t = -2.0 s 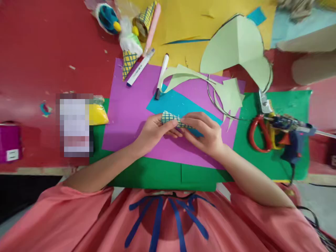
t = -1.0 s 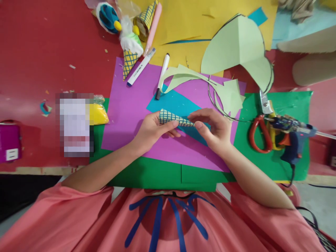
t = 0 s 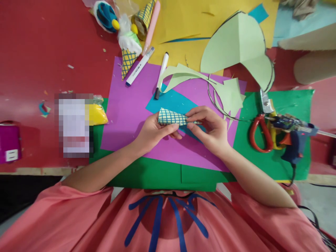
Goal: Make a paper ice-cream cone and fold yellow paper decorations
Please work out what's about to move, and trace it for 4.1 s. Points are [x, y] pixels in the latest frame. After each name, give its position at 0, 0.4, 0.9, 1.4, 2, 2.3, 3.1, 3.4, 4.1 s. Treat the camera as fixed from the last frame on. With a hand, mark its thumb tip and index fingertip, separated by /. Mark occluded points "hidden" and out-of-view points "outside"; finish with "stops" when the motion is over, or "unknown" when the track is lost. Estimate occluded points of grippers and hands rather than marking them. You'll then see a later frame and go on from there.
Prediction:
left hand: [181, 124]/[177, 123] [180, 123]/[176, 122] [179, 122]/[175, 123] [176, 116]/[174, 118] [180, 120]/[174, 120] [181, 121]/[174, 122] [181, 126]/[170, 126] [182, 126]/[170, 128] [173, 116]/[163, 115]
right hand: [188, 125]/[189, 124] [194, 121]/[197, 112] [196, 118]/[198, 110] [214, 115]/[206, 128] [187, 126]/[186, 126] [187, 126]/[187, 127] [184, 126]/[187, 129] [183, 128]/[189, 131] [203, 110]/[199, 115]

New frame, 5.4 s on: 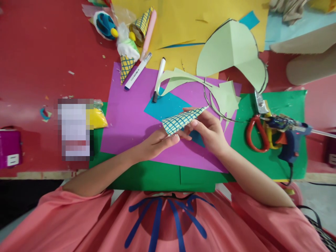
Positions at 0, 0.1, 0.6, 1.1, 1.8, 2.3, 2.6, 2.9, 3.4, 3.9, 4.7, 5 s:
pale green paper cone with blue grid: [180, 122] [181, 122] [180, 123] [183, 139] [183, 145] [179, 140] [179, 140] [181, 142] [177, 124] [191, 120] [191, 122] [196, 118]
left hand: [183, 136]/[192, 139] [184, 136]/[194, 135] [176, 123]/[181, 130] [174, 126]/[172, 122] [184, 137]/[184, 135] [178, 130]/[174, 127] [180, 130]/[174, 129] [176, 129]/[174, 129] [166, 111]/[158, 113] [177, 125]/[165, 123] [178, 132]/[175, 127] [174, 124]/[170, 120]
right hand: [191, 122]/[183, 109] [193, 121]/[184, 109] [192, 122]/[183, 127] [186, 127]/[184, 134] [176, 144]/[193, 140] [178, 131]/[180, 130] [177, 131]/[180, 131] [179, 130]/[181, 132] [190, 116]/[193, 122] [181, 127]/[180, 122] [181, 133]/[179, 127] [185, 125]/[184, 103]

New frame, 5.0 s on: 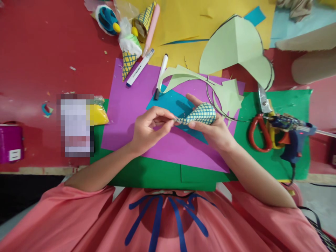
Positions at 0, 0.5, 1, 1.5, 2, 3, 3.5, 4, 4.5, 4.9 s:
pale green paper cone with blue grid: [198, 115] [200, 113] [190, 120] [190, 120] [192, 119] [189, 119] [186, 123] [194, 118] [188, 122] [197, 114]
left hand: [176, 122]/[172, 117] [161, 107]/[158, 118] [177, 130]/[186, 116] [178, 128]/[187, 119] [178, 126]/[191, 118] [178, 133]/[190, 124] [176, 134]/[185, 133] [174, 123]/[175, 116] [177, 129]/[181, 128] [153, 109]/[155, 116]
right hand: [187, 123]/[186, 100] [192, 117]/[189, 104] [189, 122]/[178, 119] [186, 125]/[180, 125] [181, 128]/[182, 127] [186, 127]/[182, 125] [186, 124]/[177, 124] [193, 116]/[186, 119] [188, 122]/[182, 127] [199, 109]/[195, 111]

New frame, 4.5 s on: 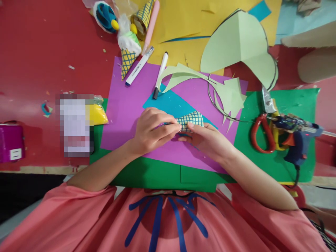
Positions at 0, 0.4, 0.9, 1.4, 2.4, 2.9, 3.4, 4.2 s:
pale green paper cone with blue grid: [188, 122] [198, 114] [189, 122] [186, 116] [171, 124] [173, 126] stops
blue hot glue gun: [297, 134] [297, 134] [297, 134] [297, 134] [297, 134] [299, 132] [285, 130] [227, 134]
left hand: [177, 129]/[180, 129] [152, 109]/[154, 116] [179, 125]/[183, 117] [177, 117]/[178, 111] [169, 121]/[171, 121] [175, 124]/[178, 121] [178, 127]/[178, 123] [179, 127]/[176, 123]
right hand: [187, 122]/[182, 127] [199, 109]/[195, 111] [189, 120]/[183, 123] [192, 119]/[186, 116] [244, 135]/[238, 133] [282, 136]/[291, 140] [269, 144]/[269, 148] [209, 139]/[213, 144]

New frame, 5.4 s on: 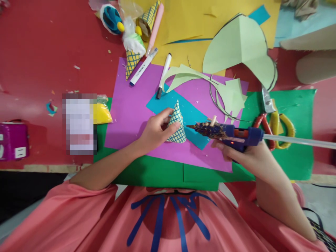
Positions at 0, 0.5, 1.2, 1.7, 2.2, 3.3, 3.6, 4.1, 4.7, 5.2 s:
pale green paper cone with blue grid: [176, 125] [178, 126] [187, 124] [195, 122] [191, 121] stops
blue hot glue gun: [231, 137] [261, 133] [306, 128] stops
left hand: [181, 123]/[177, 123] [179, 124]/[180, 120] [180, 123]/[184, 115] [177, 121]/[178, 110] [181, 134]/[188, 128] [183, 138]/[187, 130] [183, 140]/[186, 132] [181, 139]/[187, 130] [182, 137]/[187, 128] [178, 142]/[182, 131]

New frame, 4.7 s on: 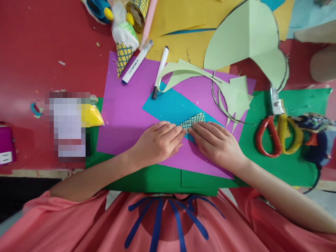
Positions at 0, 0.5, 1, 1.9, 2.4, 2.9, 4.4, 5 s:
left hand: [180, 141]/[185, 131] [176, 147]/[180, 135] [177, 152]/[184, 142] [182, 151]/[184, 138] [183, 151]/[186, 138] [177, 150]/[179, 139] [182, 149]/[192, 138] [183, 150]/[192, 136]
right hand: [197, 141]/[189, 131] [195, 141]/[187, 130] [194, 142]/[187, 131] [195, 142]/[190, 131] [194, 141]/[188, 130] [194, 141]/[189, 131] [225, 130]/[222, 130] [204, 128]/[208, 131]

